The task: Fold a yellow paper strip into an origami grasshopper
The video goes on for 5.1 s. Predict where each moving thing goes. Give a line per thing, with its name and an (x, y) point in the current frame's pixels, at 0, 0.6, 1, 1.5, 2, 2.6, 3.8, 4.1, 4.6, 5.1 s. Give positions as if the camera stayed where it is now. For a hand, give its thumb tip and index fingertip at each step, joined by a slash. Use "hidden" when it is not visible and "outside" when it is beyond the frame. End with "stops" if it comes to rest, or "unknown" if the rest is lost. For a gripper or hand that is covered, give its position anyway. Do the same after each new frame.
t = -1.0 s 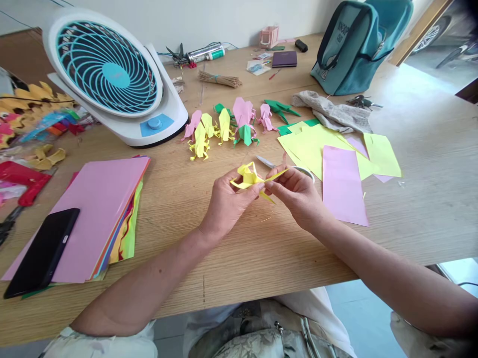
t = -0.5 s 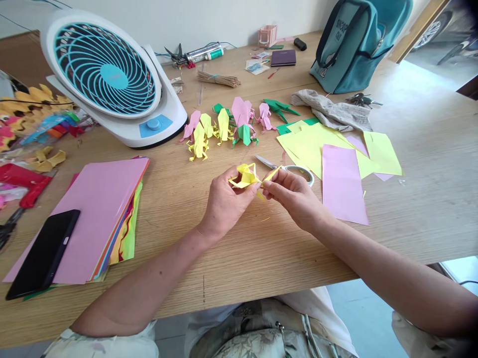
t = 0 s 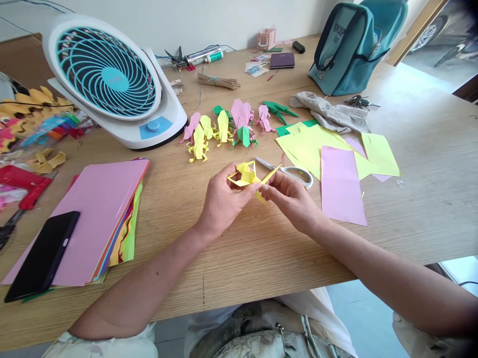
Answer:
yellow origami grasshopper: (249, 175) (250, 175) (252, 179) (258, 172) (268, 180) (272, 180) (273, 175) (273, 176) (274, 174) (278, 172)
left hand: (260, 184)/(252, 179) (266, 185)/(257, 179) (262, 188)/(256, 173) (257, 181)/(252, 175) (262, 185)/(257, 183) (258, 196)/(268, 195) (264, 184)/(253, 188) (262, 184)/(254, 182) (262, 181)/(257, 185) (265, 183)/(260, 186)
right hand: (256, 186)/(266, 192) (262, 180)/(268, 187) (258, 186)/(268, 187) (262, 182)/(267, 181) (262, 187)/(265, 183) (266, 185)/(269, 180) (266, 182)/(269, 180) (265, 183)/(268, 179) (266, 182)/(268, 180) (265, 182)/(270, 172)

